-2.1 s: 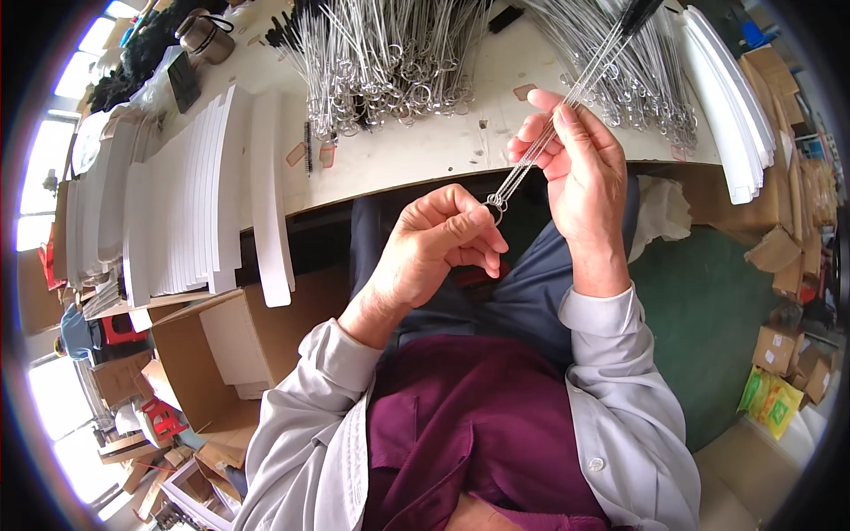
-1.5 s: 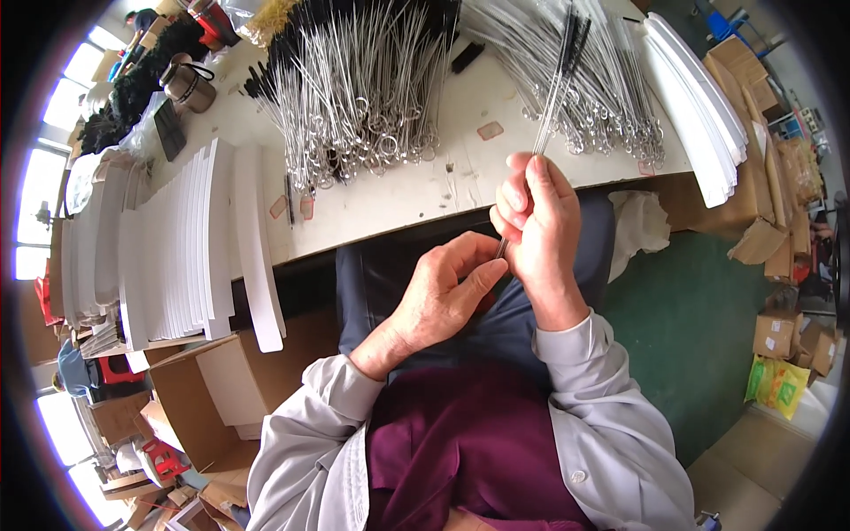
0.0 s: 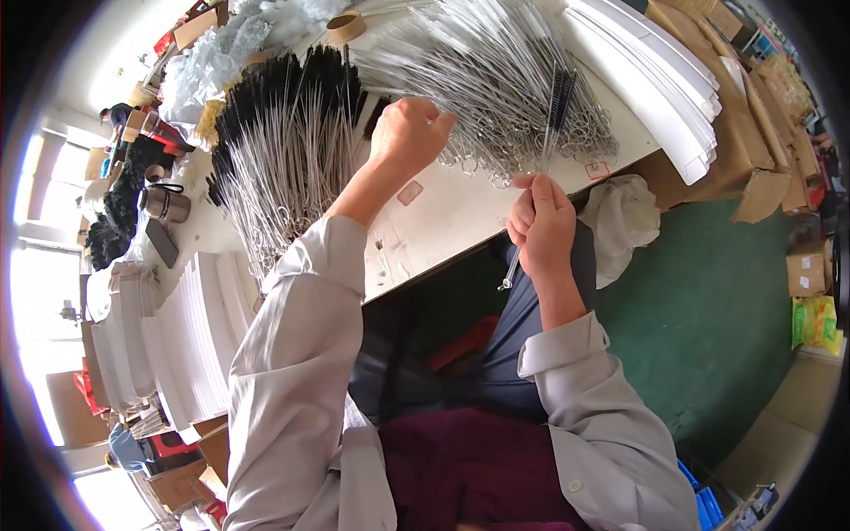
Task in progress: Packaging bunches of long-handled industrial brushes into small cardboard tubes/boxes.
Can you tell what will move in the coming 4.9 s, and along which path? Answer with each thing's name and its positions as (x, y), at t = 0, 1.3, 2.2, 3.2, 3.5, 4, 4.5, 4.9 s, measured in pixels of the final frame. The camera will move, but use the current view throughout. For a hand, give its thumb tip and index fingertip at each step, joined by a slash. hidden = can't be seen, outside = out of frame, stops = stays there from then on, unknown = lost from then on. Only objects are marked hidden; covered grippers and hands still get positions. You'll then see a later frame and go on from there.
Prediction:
bunch of black-bristled wire brushes: (542, 173) (475, 96) (466, 99) (354, 236) (359, 256) (369, 270) (382, 286) (378, 279)
bunch of white-bristled wire brushes: hidden (368, 69) (250, 24) (333, 257) (350, 278) (359, 285) (367, 296) (376, 284)
left hand: (449, 119)/(436, 123) (287, 11)/(297, 13) unknown
right hand: (541, 174)/(516, 183) (467, 75)/(453, 86) (460, 80)/(447, 96) (349, 214)/(340, 251) (366, 266)/(359, 289) (379, 283)/(375, 304) (385, 294)/(386, 313) (386, 290)/(387, 312)

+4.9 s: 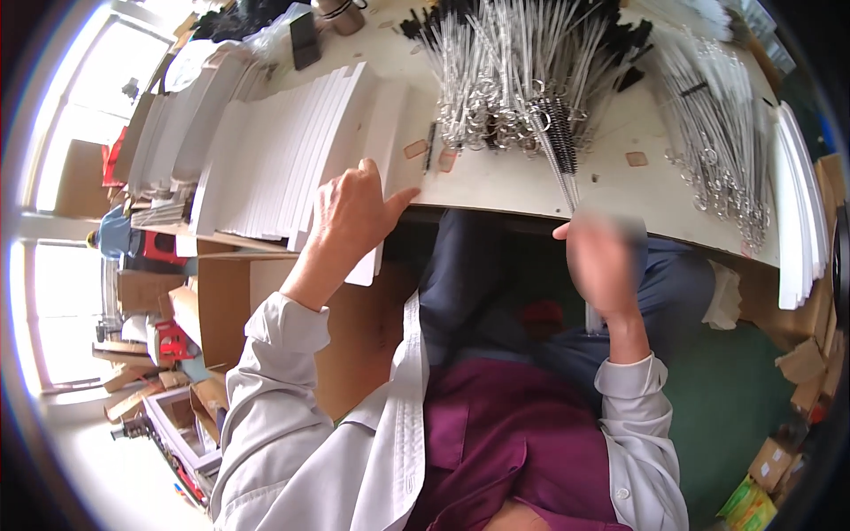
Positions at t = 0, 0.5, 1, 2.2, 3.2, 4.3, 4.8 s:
bunch of black-bristled wire brushes: (574, 206) (560, 220) (521, 269) (505, 250) hidden (547, 282) (542, 289)
bunch of white-bristled wire brushes: (568, 208) (557, 225) (514, 274) (502, 255) hidden (545, 275) (541, 282)
long narrow white cardboard box: (382, 166) (364, 171) (334, 151) (365, 177) (459, 248) (488, 296) (476, 289)
left hand: (410, 192)/(370, 185) (377, 204)/(374, 206) (374, 141)/(385, 125) (410, 163)/(437, 164) (514, 310)/(528, 252) (507, 307)/(511, 263) (502, 304)/(517, 260)
right hand: (578, 221)/(558, 239) (565, 227)/(547, 249) (534, 284)/(526, 313) (510, 275)/(515, 278) (535, 260)/(552, 267) (579, 253)/(570, 256) (565, 258)/(557, 263)

